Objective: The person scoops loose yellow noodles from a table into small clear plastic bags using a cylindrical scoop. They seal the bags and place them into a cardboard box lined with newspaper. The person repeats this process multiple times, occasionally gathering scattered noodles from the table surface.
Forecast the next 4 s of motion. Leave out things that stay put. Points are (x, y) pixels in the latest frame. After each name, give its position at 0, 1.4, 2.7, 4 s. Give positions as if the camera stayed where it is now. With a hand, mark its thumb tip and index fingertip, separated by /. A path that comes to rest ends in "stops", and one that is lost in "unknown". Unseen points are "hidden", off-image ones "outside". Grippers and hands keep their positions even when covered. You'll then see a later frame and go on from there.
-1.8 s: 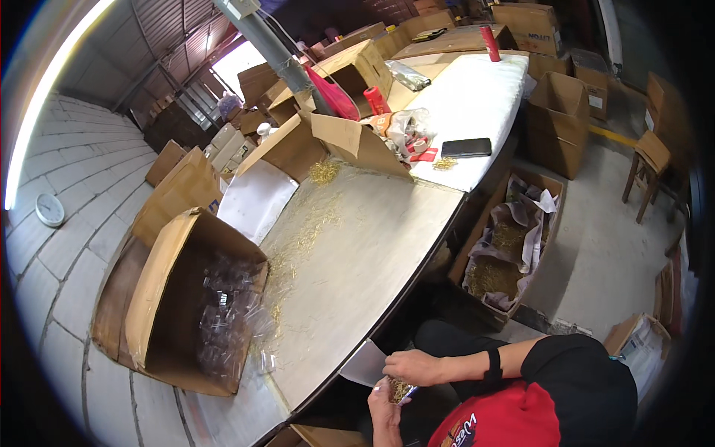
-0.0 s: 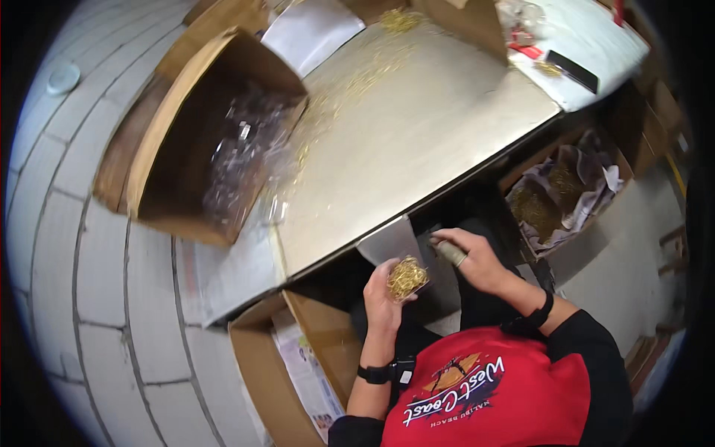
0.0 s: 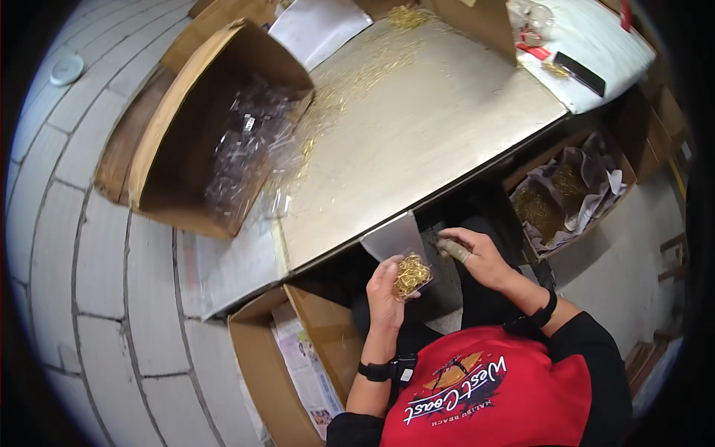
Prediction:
small clear plastic box: (412, 275) (408, 272) (407, 280) (365, 271)
left hand: (390, 267)/(400, 258) (409, 274)/(402, 260) (391, 264)/(402, 254) (332, 265)/(351, 258)
right hand: (446, 249)/(439, 236) (427, 263)/(426, 267) (413, 283)/(401, 258) (412, 259)/(401, 239)

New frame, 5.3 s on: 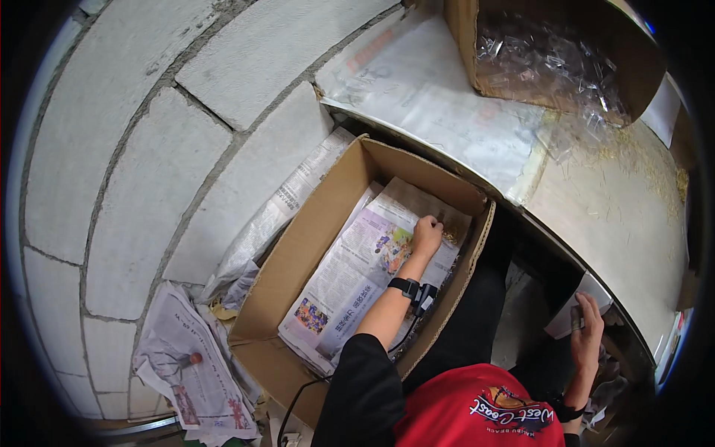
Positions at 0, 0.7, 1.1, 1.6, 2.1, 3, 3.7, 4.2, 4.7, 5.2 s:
small clear plastic box: hidden (596, 138) (588, 121) (585, 218) (559, 297) (532, 333) (523, 336) (530, 344) (542, 318) (543, 319)
bunch of thin gold pins: hidden (662, 190) (637, 191) (645, 245) (640, 252) (613, 259) (528, 340) hidden hidden hidden
left hand: (439, 222)/(437, 225) (490, 172)/(491, 164) (586, 145)/(597, 116) (591, 185)/(594, 199) (558, 279)/(561, 266) (537, 307)/(541, 314) (528, 309)/(532, 322) (527, 322)/(529, 327) (536, 293)/(541, 300) (551, 292)/(558, 295)
right hand: (578, 312)/(580, 297) (651, 220)/(654, 216) (623, 203)/(630, 186) (621, 260)/(631, 239) (576, 295)/(579, 296) (616, 250)/(620, 234) (568, 353)/(574, 335) (552, 353)/(558, 336) (539, 345)/(551, 329) (544, 332)/(563, 311)

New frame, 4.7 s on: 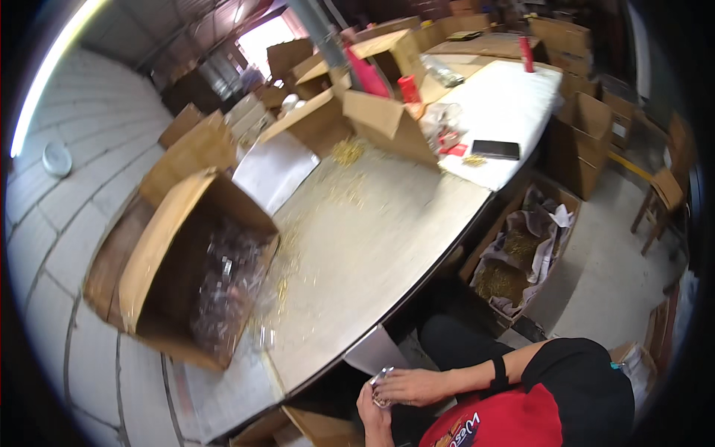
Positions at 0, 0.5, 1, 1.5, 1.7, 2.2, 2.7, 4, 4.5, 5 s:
small clear plastic box: (382, 389) (382, 389) (386, 381) (385, 385) (386, 384) (380, 384) (385, 388) (403, 392) (411, 388) (419, 380)
left hand: (367, 385)/(378, 378) (365, 376)/(374, 367) (364, 376)/(377, 366) (368, 377)/(376, 366) (366, 379)/(375, 368) (350, 383)/(370, 372) (362, 382)/(373, 371) (382, 392)/(396, 384) (398, 389)/(403, 377) (388, 374)/(403, 367)
right hand: (396, 400)/(380, 394) (392, 391)/(375, 376) (393, 387)/(374, 374) (397, 386)/(380, 374) (396, 391)/(380, 379) (415, 352)/(401, 341) (392, 401)/(376, 389) (340, 312)/(331, 303) (342, 309)/(333, 303) (372, 358)/(357, 348)

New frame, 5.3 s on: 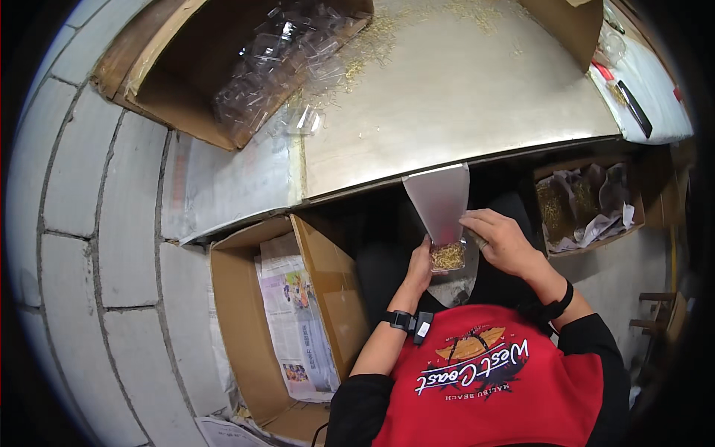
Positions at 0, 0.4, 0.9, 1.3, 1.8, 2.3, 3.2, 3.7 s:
small clear plastic box: (448, 256) (442, 252) (442, 239) (430, 236) (277, 226) (307, 251) hidden hidden
left hand: (428, 235)/(445, 240) (427, 240)/(441, 233) (438, 247)/(435, 219) (409, 223)/(422, 217) (246, 220)/(267, 211) (293, 247)/(296, 245) (225, 273)/(223, 267) (350, 115)/(346, 93)
right hand: (476, 238)/(465, 223) (461, 253)/(458, 225) (470, 243)/(463, 215) (473, 234)/(470, 209) (474, 227)/(464, 206) (456, 212)/(434, 195) (437, 14)/(453, 7) (421, 104)/(412, 82)

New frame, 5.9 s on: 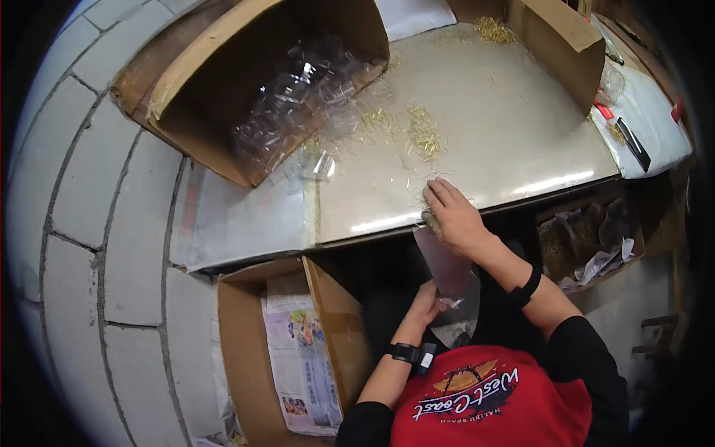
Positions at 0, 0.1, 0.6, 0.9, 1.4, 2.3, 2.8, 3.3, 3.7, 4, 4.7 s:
small clear plastic box: (449, 301) (453, 298) (451, 298) (449, 299) (456, 295) (429, 306) (432, 305) (436, 309) (421, 308) (431, 307) (449, 308)
left hand: (440, 277)/(451, 279) (430, 275)/(453, 279) (434, 274)/(454, 275) (432, 278)/(449, 278) (440, 277)/(455, 279) (418, 291)/(430, 288) (416, 289)/(427, 284) (421, 288)/(436, 287) (412, 296)/(421, 291) (417, 290)/(431, 293) (437, 286)/(453, 290)
right hand: (429, 208)/(427, 186) (432, 203)/(433, 183) (447, 235)/(441, 216) (444, 204)/(435, 186) (452, 205)/(442, 190) (454, 312)/(444, 291) (451, 288)/(446, 271) (438, 300)/(432, 290) (423, 275)/(417, 255) (379, 205)/(381, 182) (490, 295)/(477, 281)

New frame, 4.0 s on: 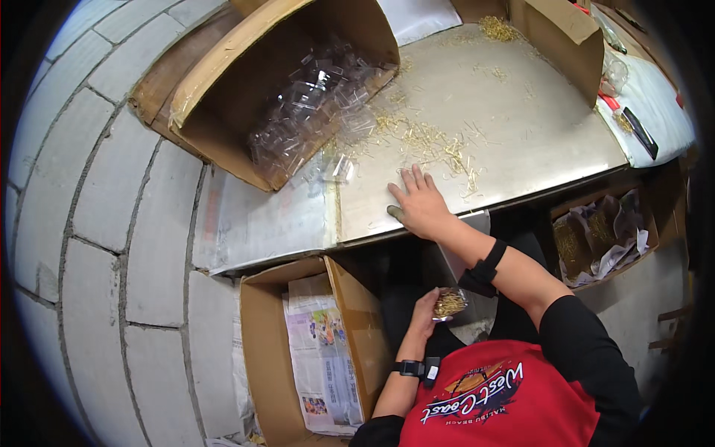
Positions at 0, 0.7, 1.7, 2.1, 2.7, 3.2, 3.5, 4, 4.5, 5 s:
small clear plastic box: (449, 304) (466, 304) (463, 292) (468, 293) (459, 287) (469, 299) (488, 287) (518, 264) (530, 259) (491, 274)
left hand: (435, 288)/(449, 290) (454, 283)/(470, 286) (445, 267)/(465, 270) (449, 268)/(469, 274) (449, 270)/(458, 266) (464, 279)/(471, 272) (481, 267)/(491, 264) (504, 242)/(513, 244) (516, 244)/(521, 241) (480, 256)/(487, 253)
right hand: (395, 205)/(396, 184) (505, 288)/(492, 274) (476, 283)/(471, 273) (468, 273)/(465, 268) (480, 296)/(467, 273) (472, 276)/(471, 266) (493, 265)/(491, 263) (531, 263)/(533, 244) (549, 254)/(547, 237) (504, 254)/(498, 242)

